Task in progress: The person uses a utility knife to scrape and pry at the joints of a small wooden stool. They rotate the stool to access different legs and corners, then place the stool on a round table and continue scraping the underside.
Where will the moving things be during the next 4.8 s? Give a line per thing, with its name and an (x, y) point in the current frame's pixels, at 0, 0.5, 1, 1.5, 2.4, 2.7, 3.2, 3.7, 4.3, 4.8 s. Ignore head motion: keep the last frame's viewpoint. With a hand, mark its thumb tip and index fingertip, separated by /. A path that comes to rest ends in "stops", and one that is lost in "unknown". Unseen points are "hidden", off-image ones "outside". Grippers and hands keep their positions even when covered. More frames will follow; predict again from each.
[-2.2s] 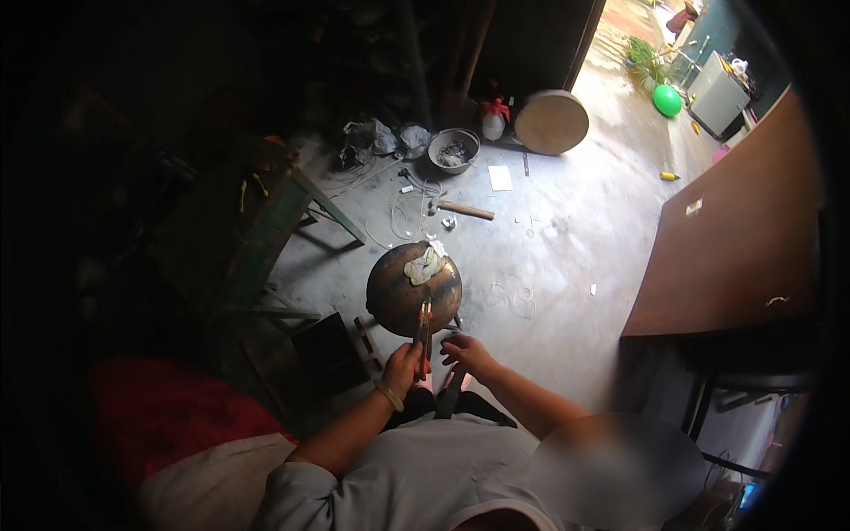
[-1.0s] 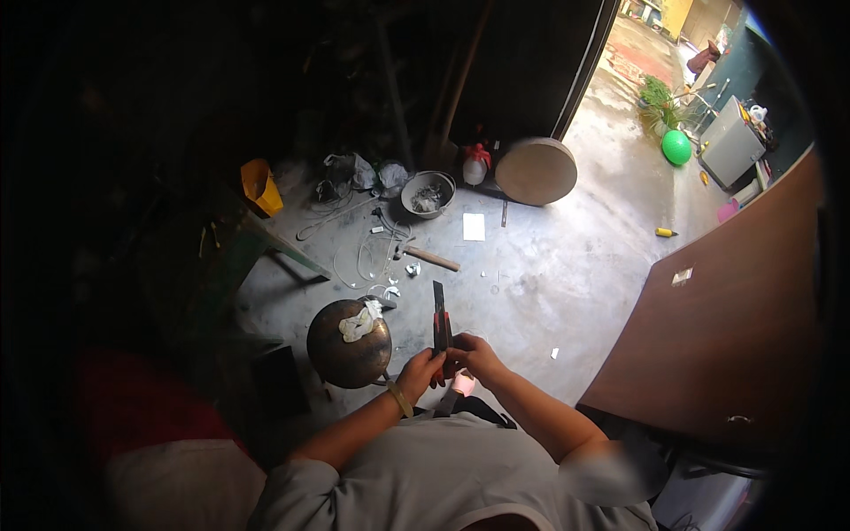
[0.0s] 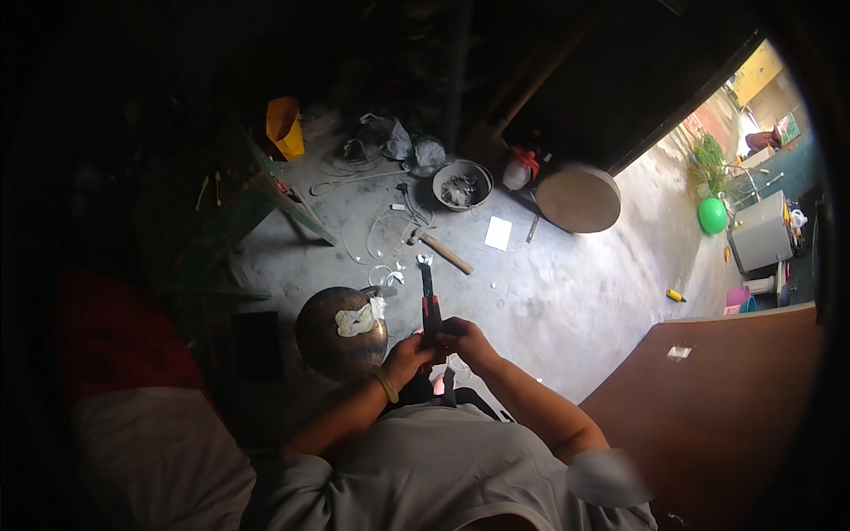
red and black utility knife: (430, 313) (370, 277) (379, 248) (461, 178) (518, 145) (490, 162) (389, 233) (332, 328) hidden hidden
left hand: (438, 347)/(440, 349) (392, 318)/(395, 322) (405, 298)/(405, 300) (460, 252)/(460, 248) (501, 215)/(502, 215) (488, 226)/(486, 228) (393, 286)/(398, 291) (347, 364)/(353, 364) (340, 369)/(345, 369) (360, 336)/(364, 339)
right hand: (438, 335)/(435, 331) (409, 303)/(405, 301) (403, 290)/(400, 292) (458, 232)/(457, 239) (500, 199)/(495, 204) (482, 216)/(481, 221) (412, 272)/(419, 278) (363, 345)/(376, 351) (314, 351)/(315, 344) (364, 329)/(367, 323)

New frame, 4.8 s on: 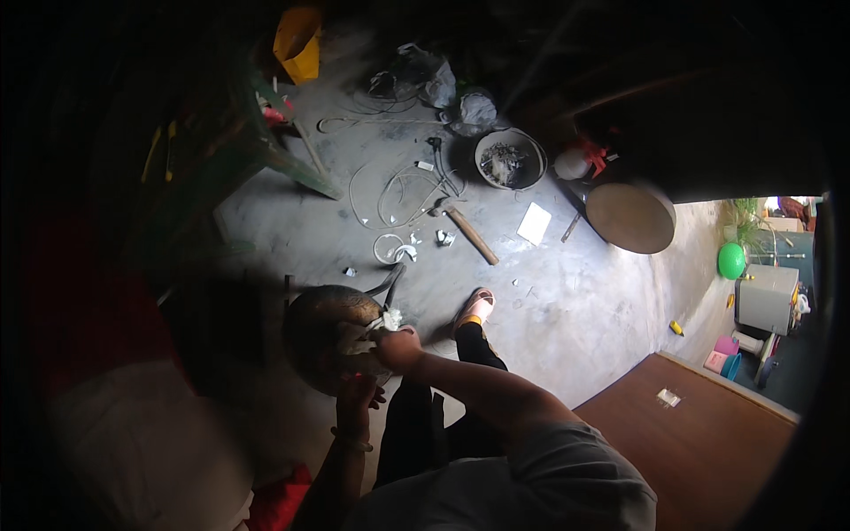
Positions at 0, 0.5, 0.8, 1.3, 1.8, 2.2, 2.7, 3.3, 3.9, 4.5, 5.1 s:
left hand: (371, 380)/(375, 380) (469, 324)/(471, 323) (536, 297)/(533, 298) (577, 271)/(572, 273) (571, 158)/(565, 164) outside outside outside unknown
right hand: (372, 353)/(376, 341) (471, 314)/(470, 303) (529, 294)/(524, 285) (575, 286)/(570, 278) (581, 180)/(575, 173) (510, 11)/(506, 16) outside outside unknown

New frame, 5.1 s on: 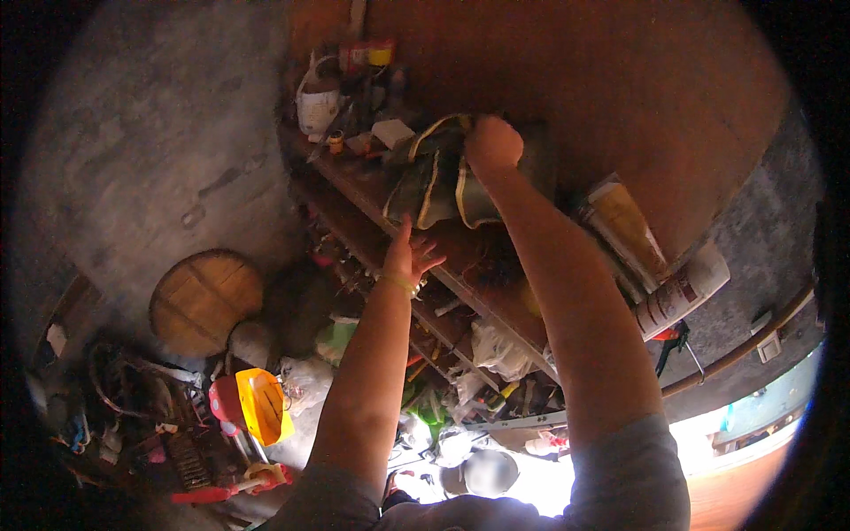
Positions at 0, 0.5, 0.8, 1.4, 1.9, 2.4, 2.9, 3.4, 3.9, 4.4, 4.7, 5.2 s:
green canvas tool bag with yellow trim: (458, 173) (445, 165) (432, 160) (452, 213) (485, 486) (560, 516) (574, 519) (543, 519) stops
left hand: (403, 216)/(412, 227) (386, 214)/(410, 202) (370, 213)/(388, 191) (285, 360)/(311, 322) outside/(394, 515) (482, 529)/(477, 524) (547, 530)/(556, 529) (517, 528)/(525, 525) outside/(526, 529) stops
right hand: (473, 135)/(476, 136) (459, 102)/(469, 97) (441, 97)/(439, 79) (352, 360)/(363, 313) outside outside outside outside outside outside outside outside

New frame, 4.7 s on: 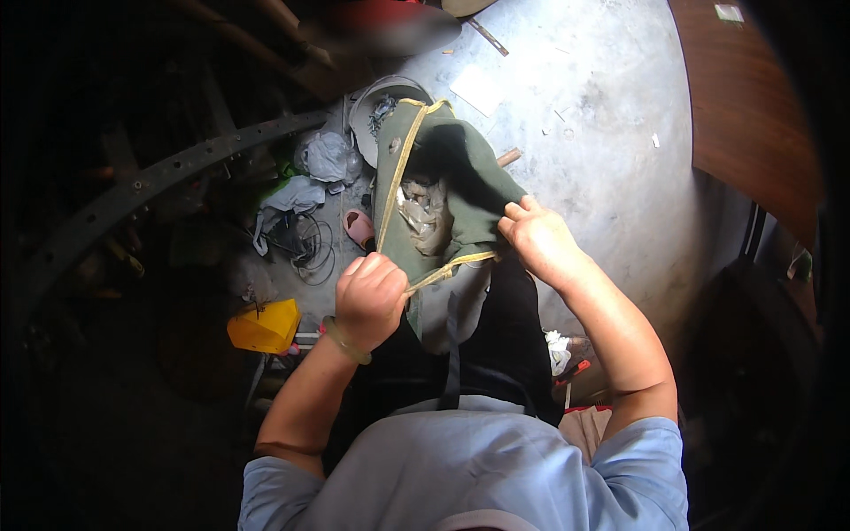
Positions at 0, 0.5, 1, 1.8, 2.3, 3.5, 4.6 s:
green canvas tool bag with yellow trim: (442, 196) (436, 200) (430, 202) (421, 209) (461, 197) (492, 88) (490, 88)
left hand: (403, 291)/(396, 290) (411, 295)/(399, 294) (415, 304)/(405, 302) (424, 319)/(412, 314) (455, 297)/(444, 294) (484, 146)/(489, 131) (384, 176)/(371, 168)
right hand: (521, 240)/(514, 233) (506, 221)/(502, 216) (500, 221)/(494, 215) (464, 273)/(441, 254) (503, 267)/(496, 258) (532, 135)/(529, 134) (422, 162)/(414, 153)

